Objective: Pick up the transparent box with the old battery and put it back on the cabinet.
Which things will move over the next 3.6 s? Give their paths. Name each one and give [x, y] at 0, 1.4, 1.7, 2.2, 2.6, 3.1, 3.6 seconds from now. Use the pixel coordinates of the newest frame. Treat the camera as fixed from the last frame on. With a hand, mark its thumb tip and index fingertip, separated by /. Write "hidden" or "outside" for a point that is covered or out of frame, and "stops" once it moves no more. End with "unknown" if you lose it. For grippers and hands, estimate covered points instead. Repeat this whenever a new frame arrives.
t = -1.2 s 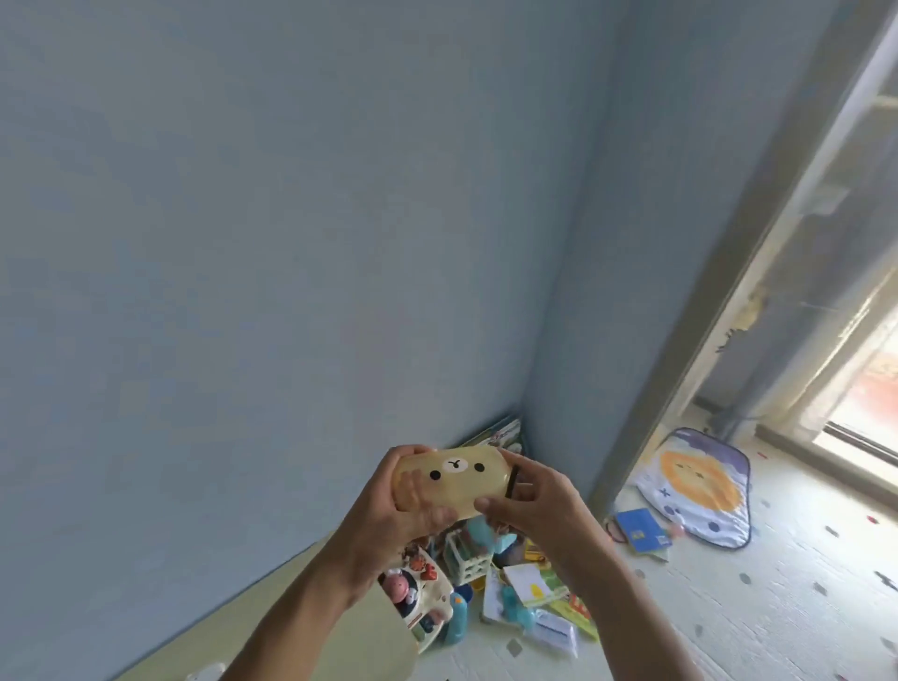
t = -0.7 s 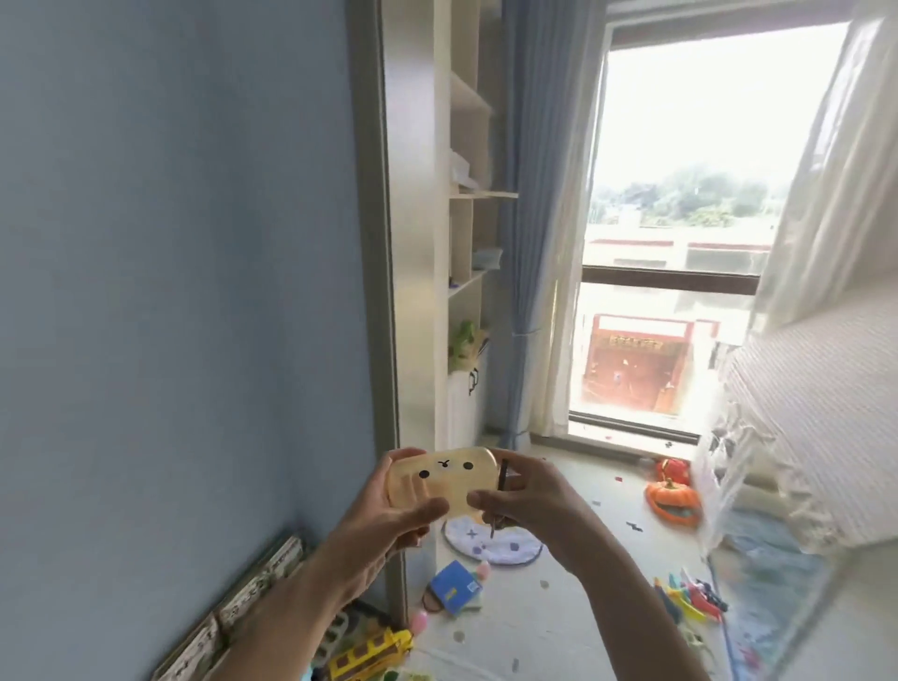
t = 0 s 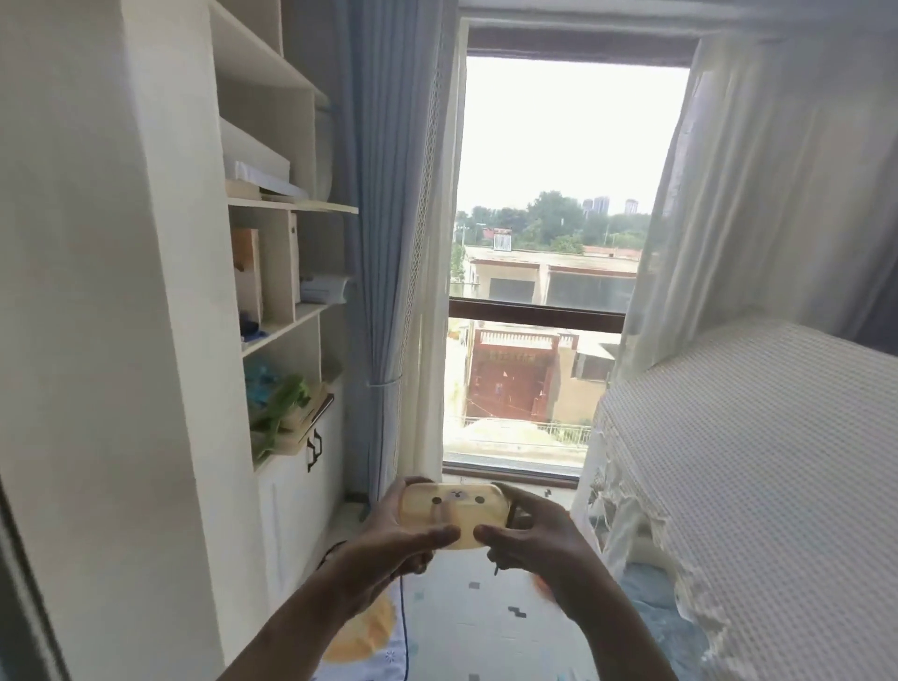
translucent yellow bear-face box: [455, 511] [326, 293] [312, 296] [301, 305] [298, 306] [301, 304] [311, 298]
left hand: [458, 540]/[435, 490] [335, 294]/[311, 289] [320, 297]/[301, 295] [311, 304]/[295, 305] [310, 304]/[289, 303] [311, 301]/[287, 298] [318, 299]/[305, 295]
right hand: [473, 537]/[481, 503] [336, 298]/[331, 295] [319, 303]/[316, 295] [312, 309]/[303, 304] [308, 311]/[303, 304] [308, 308]/[311, 310] [319, 294]/[309, 294]

